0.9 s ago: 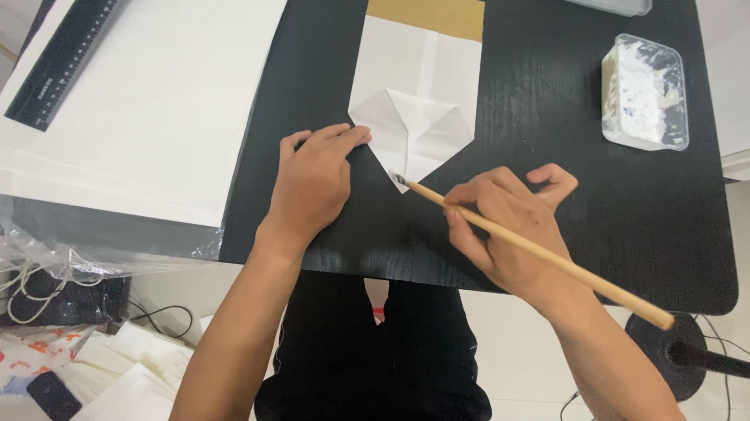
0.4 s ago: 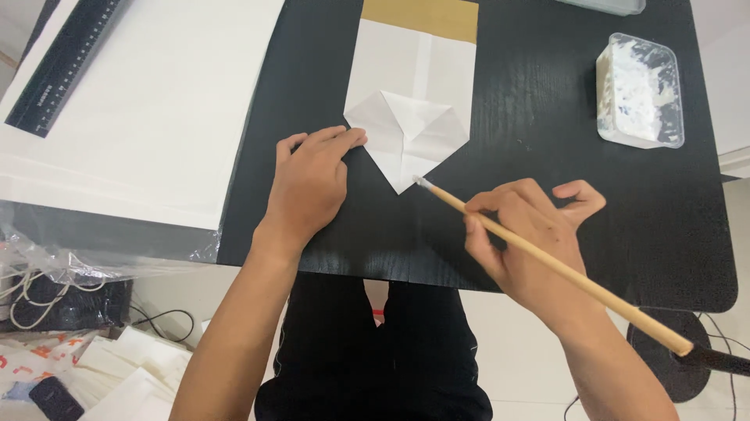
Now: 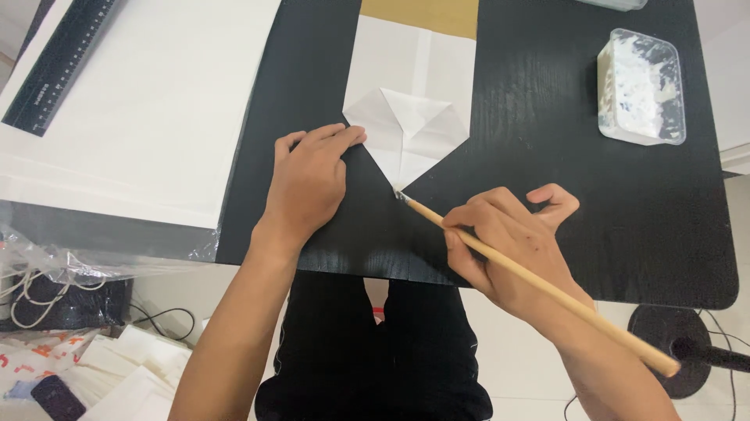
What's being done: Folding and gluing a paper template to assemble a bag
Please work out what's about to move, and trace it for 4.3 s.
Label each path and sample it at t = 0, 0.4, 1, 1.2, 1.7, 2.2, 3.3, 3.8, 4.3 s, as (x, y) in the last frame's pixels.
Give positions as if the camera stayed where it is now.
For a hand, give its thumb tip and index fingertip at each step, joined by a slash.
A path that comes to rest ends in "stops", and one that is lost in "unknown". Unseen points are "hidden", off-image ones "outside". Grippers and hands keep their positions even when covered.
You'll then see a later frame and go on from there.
white and gold paper bag template: (411, 82) (411, 82) (411, 82) (411, 82) (414, 94) (400, 119) stops
wooden-handled glue brush: (537, 281) (589, 232) (577, 285) (662, 190) (640, 139) stops
left hand: (321, 162)/(360, 137) (322, 161)/(359, 138) (326, 166)/(363, 140) (324, 165)/(363, 140) (348, 176)/(383, 160) (382, 199)/(412, 199) (393, 195)/(407, 203) (401, 205)/(406, 205) (411, 207)/(405, 199)
right hand: (453, 222)/(452, 231) (501, 188)/(507, 200) (484, 229)/(477, 228) (626, 173)/(615, 172) (632, 143)/(646, 111) unknown

